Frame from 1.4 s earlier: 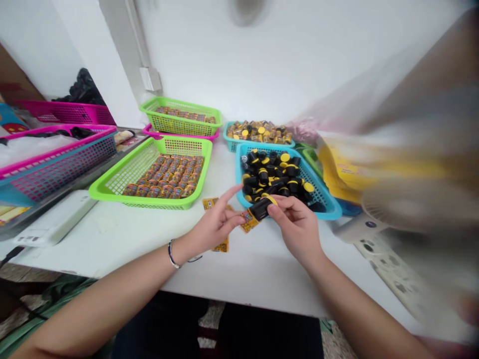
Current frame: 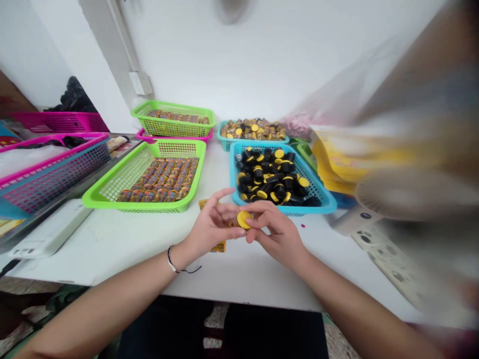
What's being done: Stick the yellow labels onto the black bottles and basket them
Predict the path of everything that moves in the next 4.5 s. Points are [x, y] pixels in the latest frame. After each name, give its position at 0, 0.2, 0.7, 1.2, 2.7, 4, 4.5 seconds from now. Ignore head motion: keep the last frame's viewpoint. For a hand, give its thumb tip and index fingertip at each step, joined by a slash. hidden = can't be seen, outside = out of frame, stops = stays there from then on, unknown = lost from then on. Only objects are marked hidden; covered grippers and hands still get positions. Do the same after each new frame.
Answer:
black bottle with yellow cap: [242, 219] [238, 211] [233, 225] [231, 237] [185, 175] hidden hidden
yellow printed label sleeve: [232, 218] [227, 212] hidden hidden [185, 175] hidden hidden
black bottle with yellow cap: hidden hidden hidden hidden hidden [265, 187] [262, 197]
yellow printed label sleeve: [218, 245] [218, 245] [218, 245] [218, 245] [218, 245] [229, 208] [243, 218]
left hand: [244, 233]/[232, 191] [244, 224]/[227, 190] [250, 242]/[251, 203] [253, 262]/[257, 205] [192, 181]/[193, 181] [236, 207]/[235, 203] [237, 222]/[233, 187]
right hand: [244, 231]/[250, 230] [238, 231]/[238, 210] [240, 238]/[229, 221] [232, 256]/[226, 243] [266, 196]/[263, 192] [269, 191]/[269, 177] [268, 198]/[264, 184]

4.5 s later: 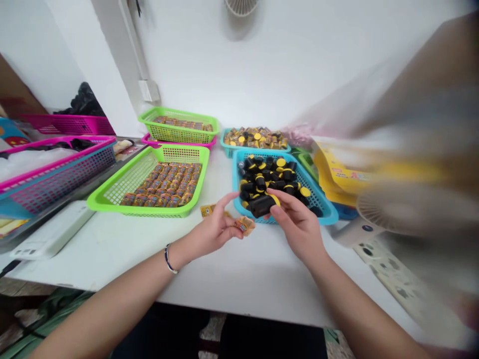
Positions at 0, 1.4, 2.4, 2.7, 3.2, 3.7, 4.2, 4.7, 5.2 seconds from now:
black bottle with yellow cap: [264, 205] [236, 213] [233, 243] [232, 242] [233, 246] stops
yellow printed label sleeve: [245, 225] [225, 216] hidden hidden hidden hidden hidden hidden hidden
left hand: [239, 230]/[236, 194] [247, 225]/[224, 188] [256, 254]/[234, 196] [254, 250]/[229, 198] [256, 264]/[242, 202] [256, 270]/[246, 200] [253, 270]/[244, 202] [248, 266]/[246, 205] [253, 267]/[242, 202]
right hand: [271, 207]/[267, 193] [237, 239]/[238, 209] [236, 258]/[232, 249] [233, 257]/[229, 251] [237, 265]/[230, 250] [236, 267]/[226, 256] [238, 266]/[226, 255] [242, 264]/[226, 257] [237, 268]/[229, 250]

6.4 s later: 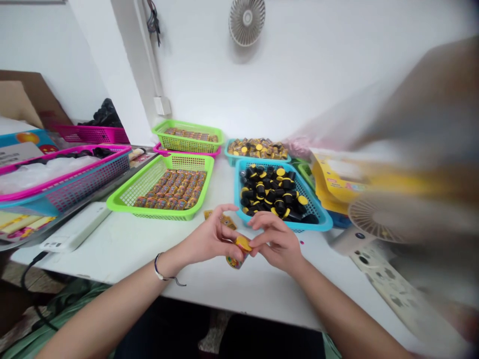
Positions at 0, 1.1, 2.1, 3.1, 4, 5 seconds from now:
black bottle with yellow cap: [239, 250] [239, 235] [214, 199] hidden hidden hidden
yellow printed label sleeve: [236, 256] [239, 238] [214, 200] hidden hidden hidden
black bottle with yellow cap: hidden hidden hidden hidden [273, 199] [297, 198]
yellow printed label sleeve: hidden hidden hidden hidden [242, 210] [228, 222]
left hand: [243, 257]/[237, 213] [244, 228]/[242, 222] [222, 200]/[222, 196] unknown
right hand: [249, 243]/[252, 247] [248, 248]/[246, 238] [250, 238]/[251, 223] [240, 199]/[242, 195] [268, 211]/[287, 178] [311, 191]/[298, 187]

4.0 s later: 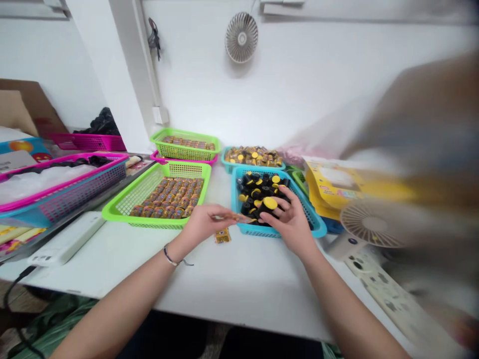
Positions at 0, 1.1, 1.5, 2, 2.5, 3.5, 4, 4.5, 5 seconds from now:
black bottle with yellow cap: [269, 207] [291, 206] [287, 212] [336, 217] [290, 207] [284, 210] [298, 209] [288, 210] [280, 210]
yellow printed label sleeve: [239, 218] [225, 230] [220, 234] [221, 234] [221, 235] [222, 233] [227, 226] [214, 220] [216, 222]
right hand: [265, 219]/[282, 187] [304, 199]/[292, 195] [291, 202]/[292, 199] [319, 203]/[305, 199] [291, 200]/[288, 196] [294, 201]/[279, 199] [309, 204]/[295, 200] unknown

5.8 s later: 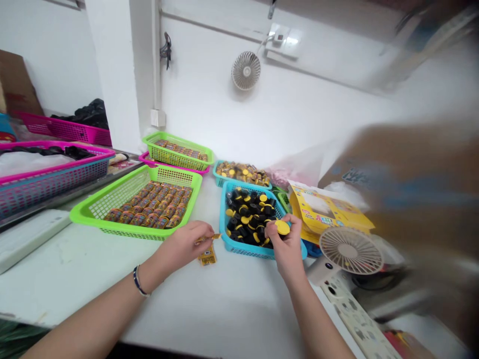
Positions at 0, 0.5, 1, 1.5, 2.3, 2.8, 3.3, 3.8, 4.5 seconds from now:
black bottle with yellow cap: [280, 230] [275, 228] [276, 230] [250, 241] [258, 254] [249, 236] [240, 239] [239, 244] [236, 253]
yellow printed label sleeve: [209, 238] [211, 241] [211, 239] [224, 258] [230, 264] [227, 249] [218, 250] [218, 248] [216, 253]
left hand: [208, 237]/[209, 241] [208, 240]/[210, 245] [209, 237]/[211, 241] [230, 252]/[217, 251] [235, 268]/[234, 253] [230, 246]/[231, 251] [223, 240]/[228, 235] [225, 250]/[227, 239] [224, 269]/[207, 228]
right hand: [272, 223]/[283, 222] [262, 226]/[265, 221] [280, 216]/[274, 217] [254, 232]/[249, 220] [250, 242]/[250, 259] [256, 233]/[261, 237] [245, 245]/[259, 249] [241, 254]/[253, 252] [238, 264]/[240, 249]

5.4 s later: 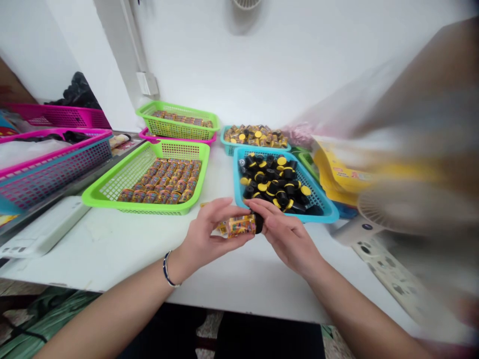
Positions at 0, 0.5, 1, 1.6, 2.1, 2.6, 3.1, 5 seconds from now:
black bottle with yellow cap: [256, 223] [258, 223] [258, 223] [258, 222] [256, 221] [256, 217] [250, 225] [248, 240]
left hand: [248, 240]/[232, 201] [249, 240]/[248, 212] [250, 239]/[250, 210] [253, 240]/[256, 224] [249, 242]/[246, 211] [246, 232]/[245, 206] [257, 242]/[237, 196] [276, 267]/[266, 208]
right hand: [264, 222]/[253, 210] [267, 216]/[257, 210] [264, 222]/[258, 208] [263, 218]/[260, 206] [260, 220]/[256, 211] [258, 229]/[258, 198] [259, 225]/[245, 223] [246, 257]/[249, 246]

